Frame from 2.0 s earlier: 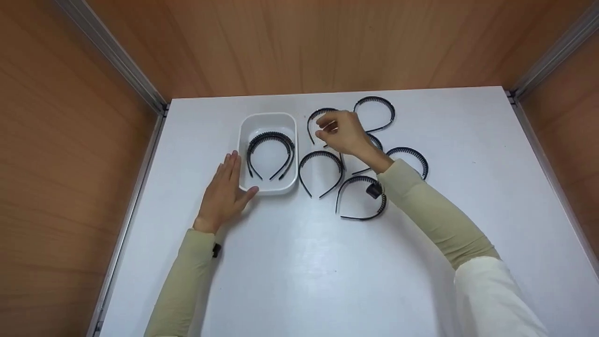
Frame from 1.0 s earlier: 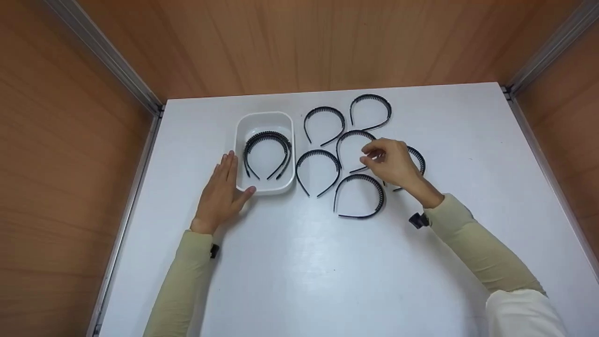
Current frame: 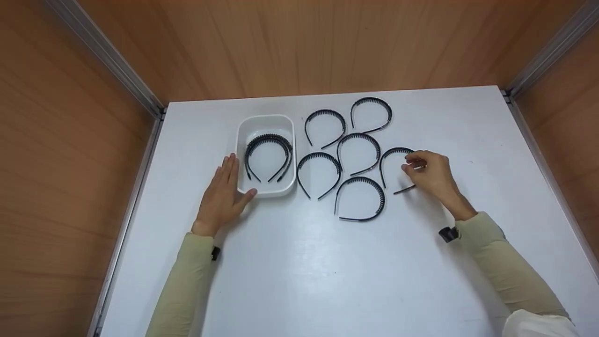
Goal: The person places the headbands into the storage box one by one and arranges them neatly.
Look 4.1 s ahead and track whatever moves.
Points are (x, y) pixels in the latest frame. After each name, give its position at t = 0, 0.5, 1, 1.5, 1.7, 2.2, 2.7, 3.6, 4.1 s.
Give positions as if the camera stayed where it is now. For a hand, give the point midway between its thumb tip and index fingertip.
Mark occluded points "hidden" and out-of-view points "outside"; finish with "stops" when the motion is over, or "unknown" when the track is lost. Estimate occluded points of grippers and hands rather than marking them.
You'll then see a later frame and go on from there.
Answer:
black toothed headband: (402, 167) (402, 167) (402, 167) (402, 166) (403, 167) (402, 167) (404, 166) (399, 159) (388, 154)
right hand: (401, 163) (414, 158) (419, 158) (418, 164) (418, 164) (418, 163) (420, 161) (417, 153) (407, 148)

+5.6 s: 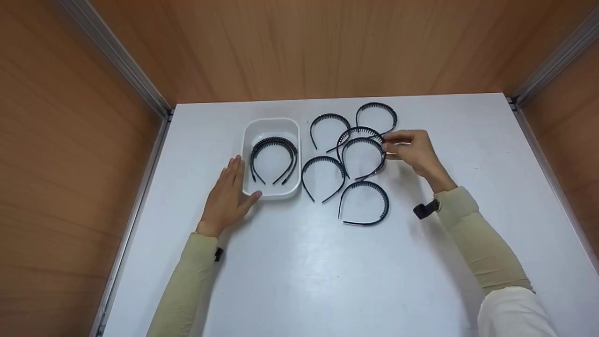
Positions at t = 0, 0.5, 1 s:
black toothed headband: (361, 150) (349, 148) (338, 147)
right hand: (379, 143) (366, 142) (355, 140)

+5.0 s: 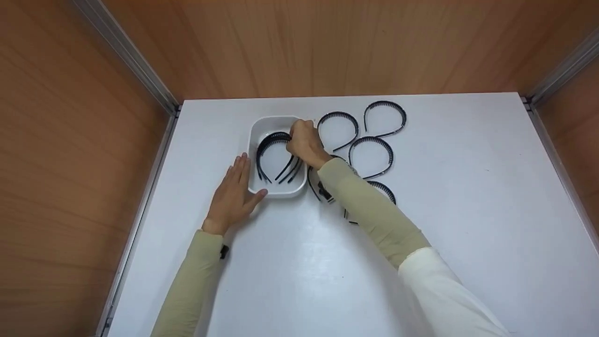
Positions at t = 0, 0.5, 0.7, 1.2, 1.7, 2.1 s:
right hand: (290, 143) (288, 143) (289, 143) (288, 139) (298, 136) (318, 140)

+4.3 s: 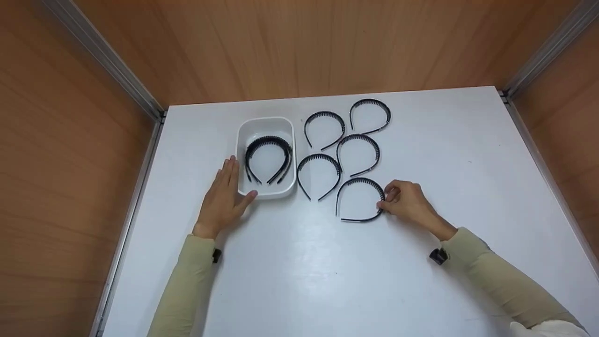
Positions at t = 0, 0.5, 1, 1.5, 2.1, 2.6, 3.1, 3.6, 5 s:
black toothed headband: (361, 198) (362, 201) (364, 202) (364, 201) (365, 201) (361, 197) (354, 187) (344, 172) (315, 154)
right hand: (378, 200) (378, 198) (378, 196) (378, 194) (380, 192) (377, 189) (369, 179) (360, 164) (332, 145)

